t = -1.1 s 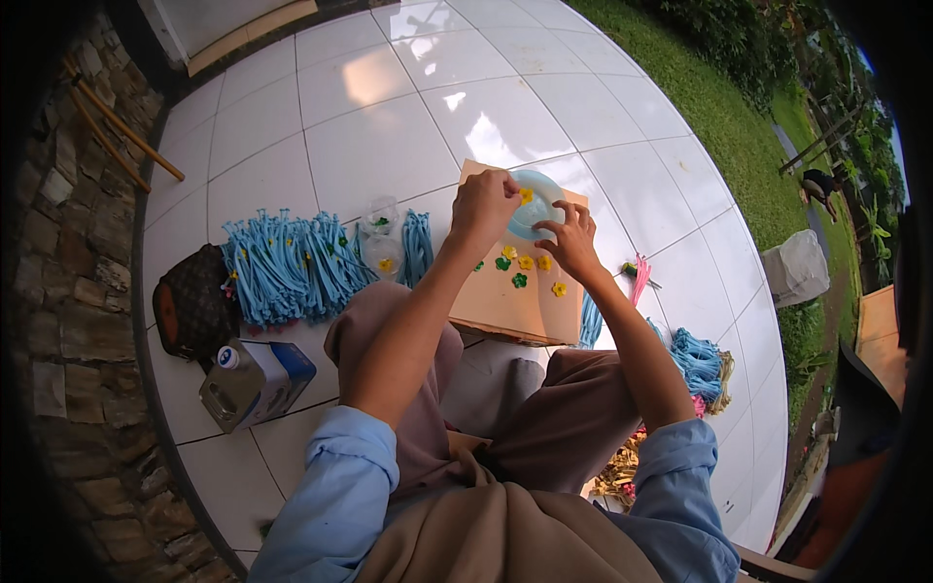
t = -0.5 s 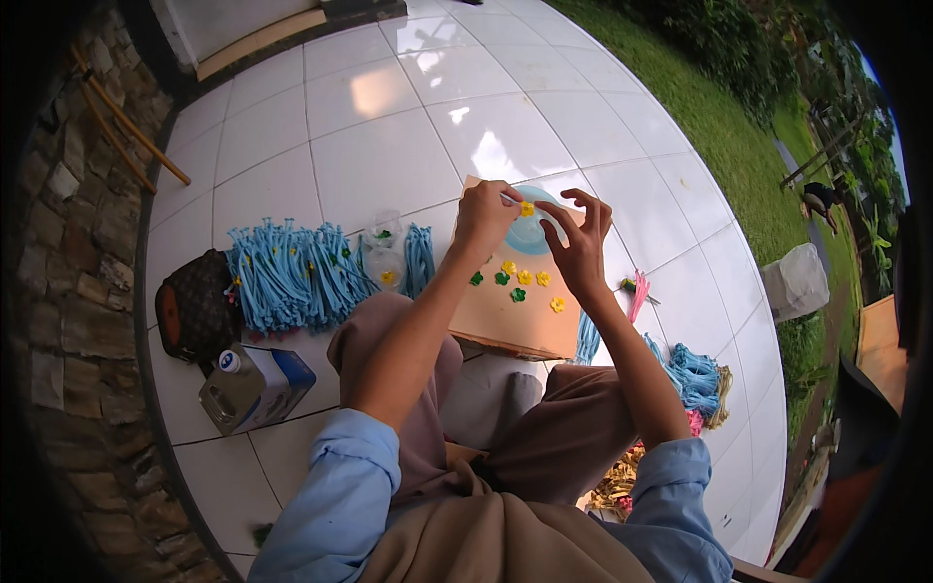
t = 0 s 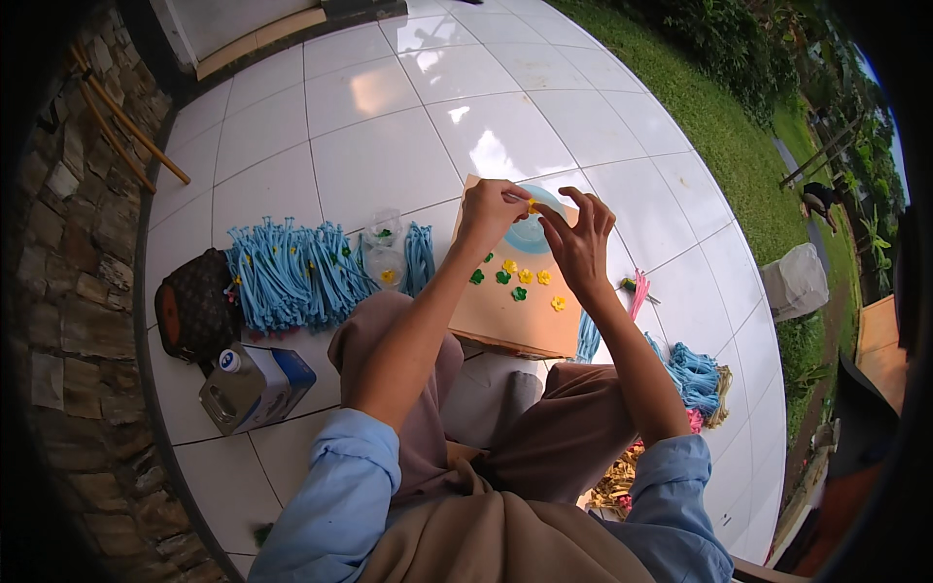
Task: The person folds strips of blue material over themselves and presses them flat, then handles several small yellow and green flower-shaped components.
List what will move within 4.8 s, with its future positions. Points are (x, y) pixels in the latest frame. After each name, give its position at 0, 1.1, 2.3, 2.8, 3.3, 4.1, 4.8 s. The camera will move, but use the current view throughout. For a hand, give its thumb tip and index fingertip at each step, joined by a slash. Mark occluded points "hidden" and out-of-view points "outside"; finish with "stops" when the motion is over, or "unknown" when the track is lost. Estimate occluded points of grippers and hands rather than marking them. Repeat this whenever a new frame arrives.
small yellow flower: (532, 207) (544, 203) (517, 247) (501, 240) (502, 237) (504, 242) (503, 246)
left hand: (527, 203)/(528, 196) (538, 198)/(541, 190) (505, 237)/(507, 231) (488, 232)/(493, 228) (488, 229)/(493, 222) (488, 235)/(495, 228) (491, 239)/(494, 232)
right hand: (546, 225)/(543, 205) (556, 220)/(553, 202) (553, 249)/(562, 239) (553, 246)/(562, 235) (531, 262)/(545, 225) (530, 262)/(546, 225) (533, 261)/(542, 245)

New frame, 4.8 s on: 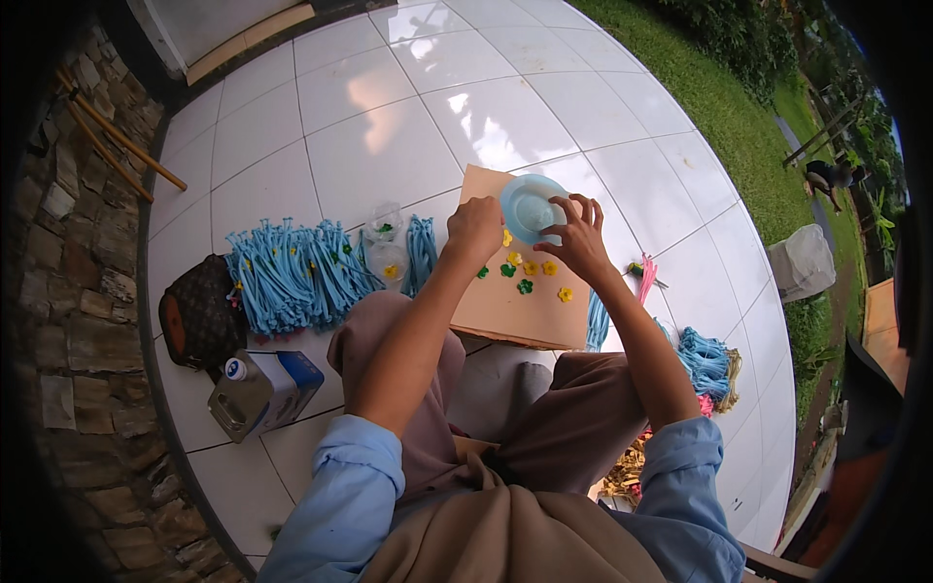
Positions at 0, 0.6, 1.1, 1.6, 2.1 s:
small yellow flower: (506, 238) (505, 234) (502, 235) (522, 208) (534, 203)
left hand: (493, 231)/(497, 223) (490, 229)/(497, 220) (486, 228)/(494, 219) (512, 204)/(511, 197) (526, 200)/(527, 192)
right hand: (538, 251)/(546, 234) (538, 248)/(541, 224) (532, 251)/(533, 233) (547, 219)/(541, 201) (552, 218)/(544, 204)

